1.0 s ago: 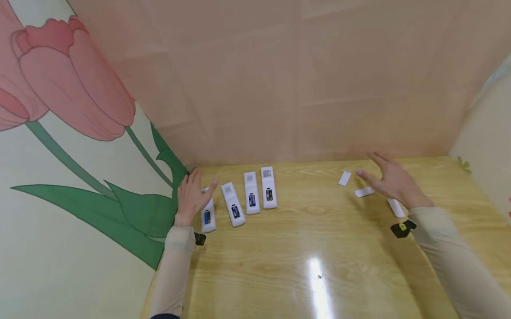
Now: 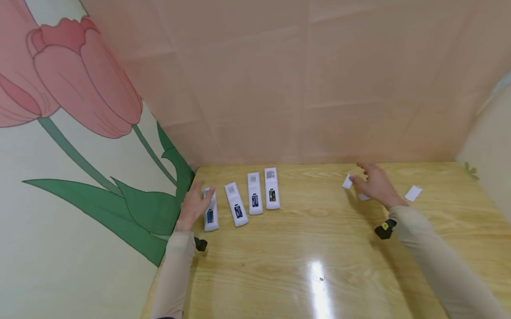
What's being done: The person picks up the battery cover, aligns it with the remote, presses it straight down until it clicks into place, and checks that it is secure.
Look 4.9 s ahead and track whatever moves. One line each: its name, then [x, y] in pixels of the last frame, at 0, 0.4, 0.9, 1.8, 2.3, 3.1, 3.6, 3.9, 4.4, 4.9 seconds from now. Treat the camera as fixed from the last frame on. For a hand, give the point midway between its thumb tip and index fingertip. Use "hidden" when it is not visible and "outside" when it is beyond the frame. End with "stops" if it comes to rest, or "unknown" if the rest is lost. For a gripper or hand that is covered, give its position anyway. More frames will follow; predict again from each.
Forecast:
white remote control: [211, 211] [211, 211] [211, 211] [211, 209] [211, 209] [211, 208] [213, 207] [213, 205] [219, 204] [225, 203]
white battery cover: [348, 181] [348, 181] [348, 180] [349, 181] [346, 183] [344, 184] [341, 187] [340, 186] [334, 186] [331, 187]
left hand: [217, 185] [217, 192] [218, 202] [219, 205] [218, 206] [213, 202] [216, 201] [217, 198] [223, 195] [229, 194]
right hand: [363, 170] [362, 175] [359, 179] [358, 181] [355, 182] [353, 179] [351, 181] [350, 180] [345, 179] [342, 180]

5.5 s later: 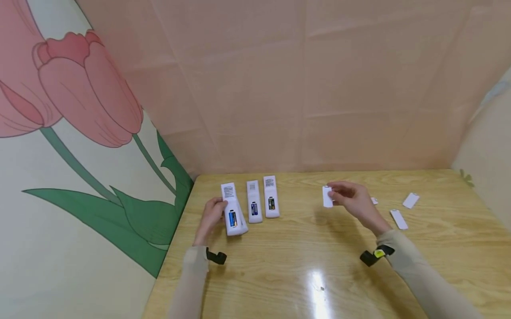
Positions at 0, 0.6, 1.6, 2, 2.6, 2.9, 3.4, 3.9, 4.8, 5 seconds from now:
white remote control: [232, 209] [242, 208] [259, 207] [266, 207] [276, 209] [278, 209] [281, 211] [285, 213] stops
white battery cover: [327, 197] [322, 200] [314, 204] [310, 206] [305, 209] [301, 212] [298, 213] [294, 216] [289, 222] [289, 222]
left hand: [236, 201] [247, 199] [264, 197] [270, 196] [280, 198] [282, 199] [285, 199] [289, 201] stops
right hand: [338, 189] [333, 191] [325, 196] [321, 198] [315, 202] [311, 204] [308, 205] [303, 207] [300, 214] [300, 214]

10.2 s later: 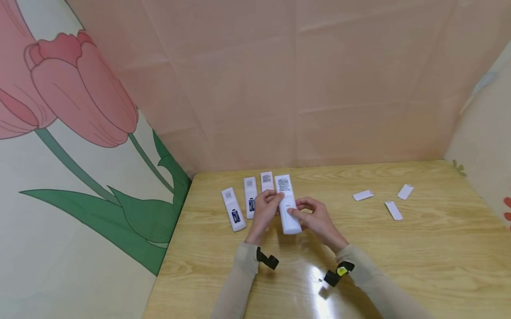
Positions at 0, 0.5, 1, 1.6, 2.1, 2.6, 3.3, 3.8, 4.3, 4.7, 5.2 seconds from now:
white remote control: [287, 205] [278, 201] [267, 201] [256, 200] [243, 200] [234, 198] [219, 196] [214, 199] [211, 201] [208, 205] [206, 207]
white battery cover: [290, 216] [280, 212] [270, 213] [259, 212] [246, 211] [236, 208] [222, 207] [216, 209] [213, 212] [211, 215] [208, 217]
left hand: [292, 193] [282, 190] [271, 190] [258, 190] [244, 191] [234, 190] [221, 189] [214, 192] [213, 197] [210, 201] [209, 204]
right hand: [300, 208] [296, 211] [286, 214] [274, 213] [261, 213] [250, 211] [237, 210] [230, 212] [228, 215] [226, 218] [223, 221]

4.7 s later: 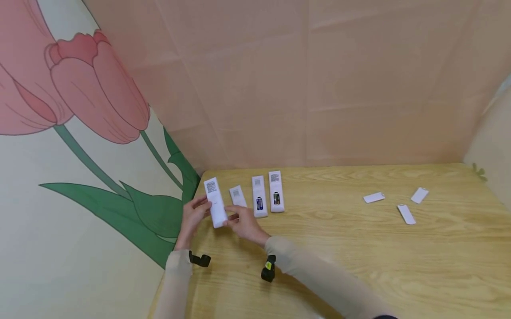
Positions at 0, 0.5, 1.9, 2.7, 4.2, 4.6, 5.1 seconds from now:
white battery cover: [218, 213] [216, 215] [218, 219] [216, 222] [218, 227] stops
left hand: [218, 199] [217, 202] [220, 208] [219, 212] [228, 205] [234, 204] [238, 205]
right hand: [233, 216] [230, 218] [231, 222] [229, 230] [252, 209] [267, 203] [285, 198]

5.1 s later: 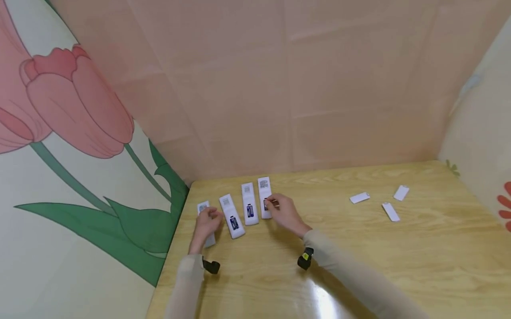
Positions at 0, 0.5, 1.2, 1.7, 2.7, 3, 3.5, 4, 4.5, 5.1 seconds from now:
left hand: [229, 212] [234, 211] [239, 213] [239, 211] [237, 213] [236, 211] [236, 209] [237, 208] [236, 207] [236, 200]
right hand: [275, 203] [291, 197] [310, 186] [324, 183] [358, 190] [362, 192] [368, 193] [369, 197] [368, 194] [365, 191]

